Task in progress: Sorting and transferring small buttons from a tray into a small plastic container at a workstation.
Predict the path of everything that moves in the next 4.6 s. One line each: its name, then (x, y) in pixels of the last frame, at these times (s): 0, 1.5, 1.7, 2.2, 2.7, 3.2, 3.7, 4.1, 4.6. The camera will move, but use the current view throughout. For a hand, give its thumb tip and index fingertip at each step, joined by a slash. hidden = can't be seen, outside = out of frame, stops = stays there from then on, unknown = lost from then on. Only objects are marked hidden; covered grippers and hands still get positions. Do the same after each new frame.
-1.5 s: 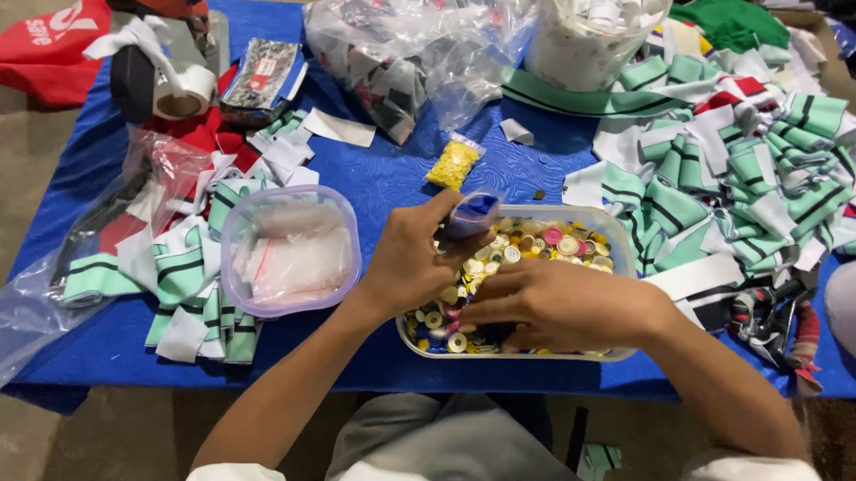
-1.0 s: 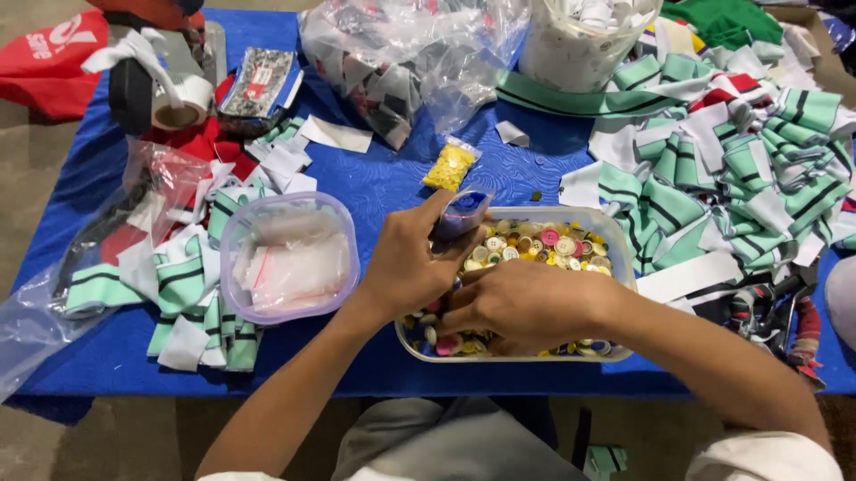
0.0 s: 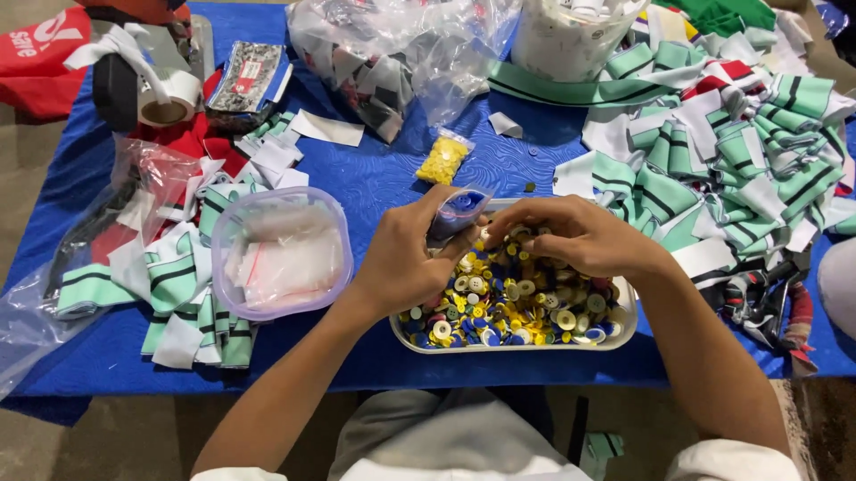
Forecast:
small clear zip bag of blue buttons: (456, 215) (476, 239) (477, 246) (462, 226) (464, 230) (474, 237) (480, 242) (473, 238) (471, 225)
left hand: (477, 226)/(478, 209) (496, 263)/(495, 226) (499, 272)/(501, 232) (491, 242)/(480, 221) (491, 245)/(483, 219) (495, 253)/(503, 212) (495, 270)/(505, 228) (492, 260)/(500, 224) (487, 241)/(496, 216)
right hand: (524, 238)/(485, 231) (522, 233)/(509, 226) (516, 237)/(503, 227) (509, 263)/(484, 252) (506, 254)/(488, 253) (523, 218)/(515, 214) (524, 234)/(514, 229) (516, 258)/(485, 237) (534, 237)/(515, 222)

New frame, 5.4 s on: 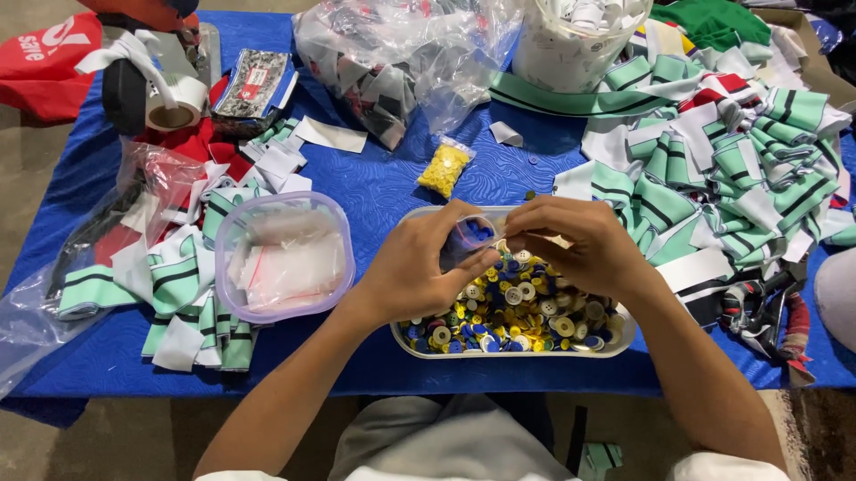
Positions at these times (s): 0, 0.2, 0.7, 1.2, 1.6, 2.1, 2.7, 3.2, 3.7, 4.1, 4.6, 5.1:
small clear zip bag of blue buttons: (469, 237) (472, 237) (486, 252) (478, 251) (472, 251) (477, 252) (479, 249) (479, 251) (480, 236) (472, 253) (473, 242) (462, 244)
left hand: (496, 258)/(488, 229) (492, 263)/(492, 226) (491, 277)/(501, 240) (503, 277)/(503, 238) (493, 269)/(491, 245) (499, 270)/(492, 251) (499, 266)/(503, 248) (501, 276)/(516, 221) (481, 261)/(501, 221) (494, 277)/(495, 235) (497, 276)/(493, 237) (495, 256)/(484, 243)
right hand: (515, 241)/(499, 232) (526, 228)/(516, 223) (522, 246)/(518, 244) (515, 259)/(489, 233) (510, 260)/(483, 242) (519, 250)/(493, 239) (520, 249)/(496, 241) (518, 243)/(503, 226) (520, 242)/(504, 225) (511, 256)/(488, 249) (516, 254)/(492, 238) (512, 284)/(487, 265)

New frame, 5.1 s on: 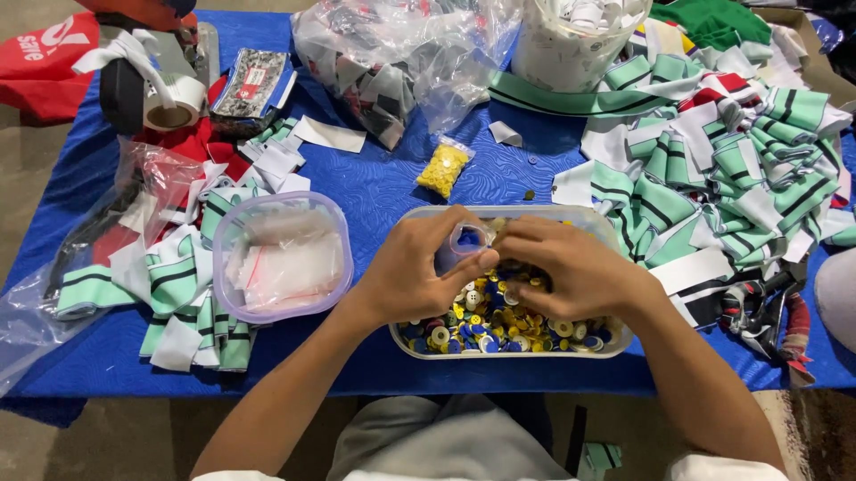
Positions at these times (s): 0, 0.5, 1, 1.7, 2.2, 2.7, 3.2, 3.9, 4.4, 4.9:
small clear zip bag of blue buttons: (461, 244) (466, 239) (477, 248) (481, 245) (478, 240) (464, 233) (468, 236) (477, 256) stops
left hand: (495, 257)/(483, 244) (494, 262)/(480, 225) (503, 274)/(494, 239) (495, 273)/(507, 223) (494, 264)/(496, 230) (493, 255)/(481, 224) (497, 259)/(484, 230) (501, 285)/(494, 243) (497, 281)/(499, 241) (495, 274)/(502, 236)
right hand: (511, 284)/(487, 266) (510, 268)/(495, 255) (527, 243)/(521, 234) (520, 253)/(506, 249) (525, 242)/(528, 228) (511, 274)/(493, 263) (516, 251)/(495, 240) (515, 256)/(509, 249) (516, 268)/(486, 244) (517, 251)/(500, 242)

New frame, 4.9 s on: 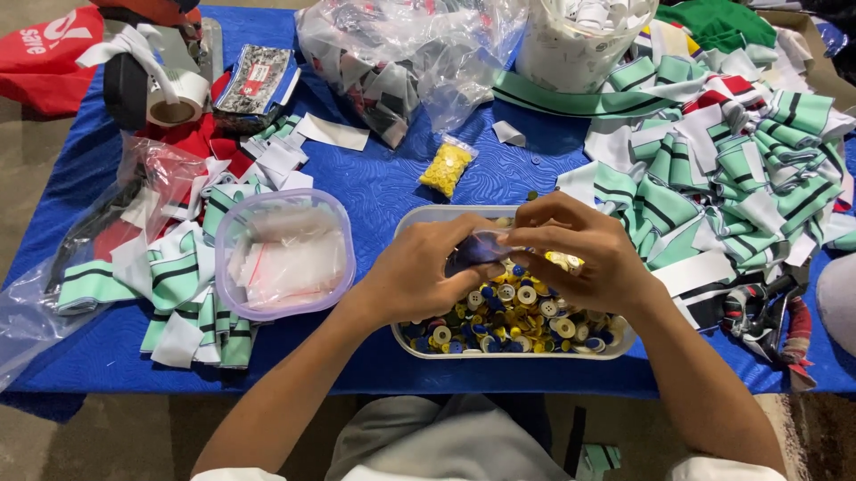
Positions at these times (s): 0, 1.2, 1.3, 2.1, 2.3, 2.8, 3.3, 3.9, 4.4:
small clear zip bag of blue buttons: (479, 249) (484, 246) (484, 248) (466, 230) (467, 232) (467, 232) (468, 234) stops
left hand: (498, 273)/(505, 235) (495, 271)/(507, 238) (498, 272)/(504, 243) (497, 251)/(490, 213) (495, 257)/(487, 220) (497, 251)/(485, 224) (498, 255)/(486, 224) stops
right hand: (520, 251)/(503, 241) (520, 244)/(500, 227) (521, 244)/(502, 227) (493, 305)/(475, 272) (511, 289)/(482, 272) (527, 235)/(498, 225) (520, 242)/(500, 230) (519, 254)/(496, 240) (521, 256)/(508, 251)

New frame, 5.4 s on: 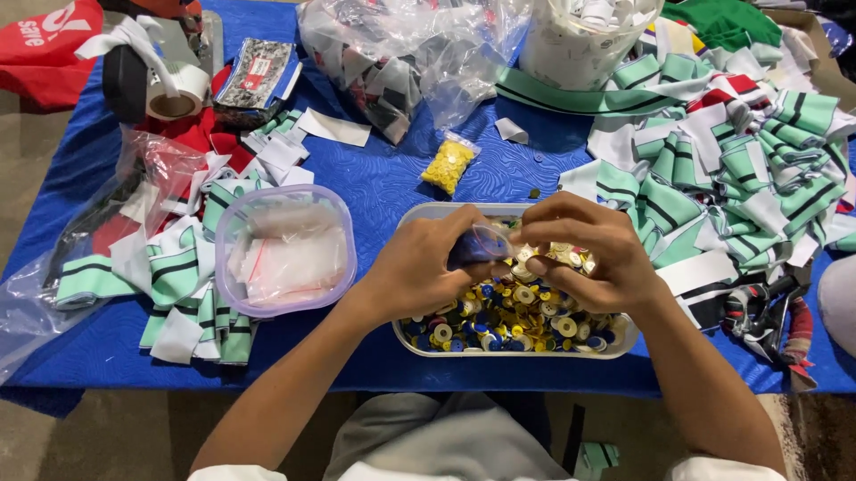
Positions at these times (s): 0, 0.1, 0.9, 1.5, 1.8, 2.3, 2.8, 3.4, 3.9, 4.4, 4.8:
small clear zip bag of blue buttons: (480, 246) (479, 240) (474, 213) (473, 216) (471, 212) (473, 217) (472, 216) (467, 207) stops
left hand: (501, 270)/(487, 238) (500, 263)/(487, 237) (486, 240)/(487, 187) (490, 239)/(482, 207) (484, 229)/(487, 205) (481, 234)/(490, 206) (479, 233)/(490, 205) (477, 222)/(484, 198) stops
right hand: (530, 258)/(513, 242) (530, 252)/(512, 233) (508, 273)/(491, 266) (526, 229)/(502, 217) (523, 247)/(500, 229) (524, 238)/(504, 230) (507, 250)/(492, 244) (467, 341)/(432, 318) (490, 321)/(457, 308) (532, 263)/(504, 259) (493, 303)/(481, 289)

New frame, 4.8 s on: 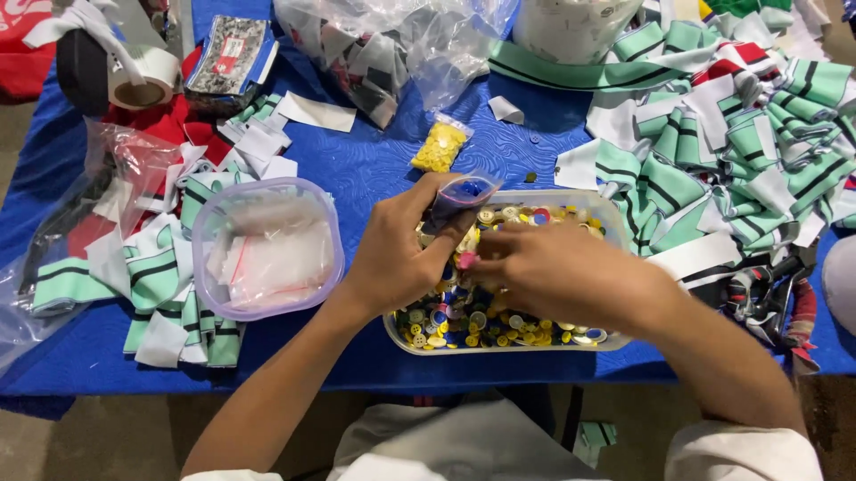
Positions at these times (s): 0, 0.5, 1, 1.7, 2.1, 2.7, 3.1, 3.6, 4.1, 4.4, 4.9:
small clear zip bag of blue buttons: (461, 196) (463, 196) (461, 198) (463, 201) (472, 233) (464, 233) (464, 232) (456, 220) stops
left hand: (471, 214)/(481, 186) (468, 214)/(478, 187) (470, 215)/(482, 188) (469, 222)/(476, 188) (488, 257)/(486, 226) (491, 254)/(482, 218) (485, 252)/(481, 220) (479, 238)/(474, 217) (474, 228)/(483, 212) (471, 222)/(483, 209) (488, 239)/(477, 216)
right hand: (489, 300)/(476, 284) (498, 250)/(473, 247) (500, 248)/(482, 248) (512, 224)/(511, 214) (501, 226)/(496, 218) (490, 266)/(467, 222) (495, 269)/(463, 220) (485, 284)/(468, 273) (502, 271)/(495, 264) (506, 269)/(505, 257) (508, 268)/(505, 254)

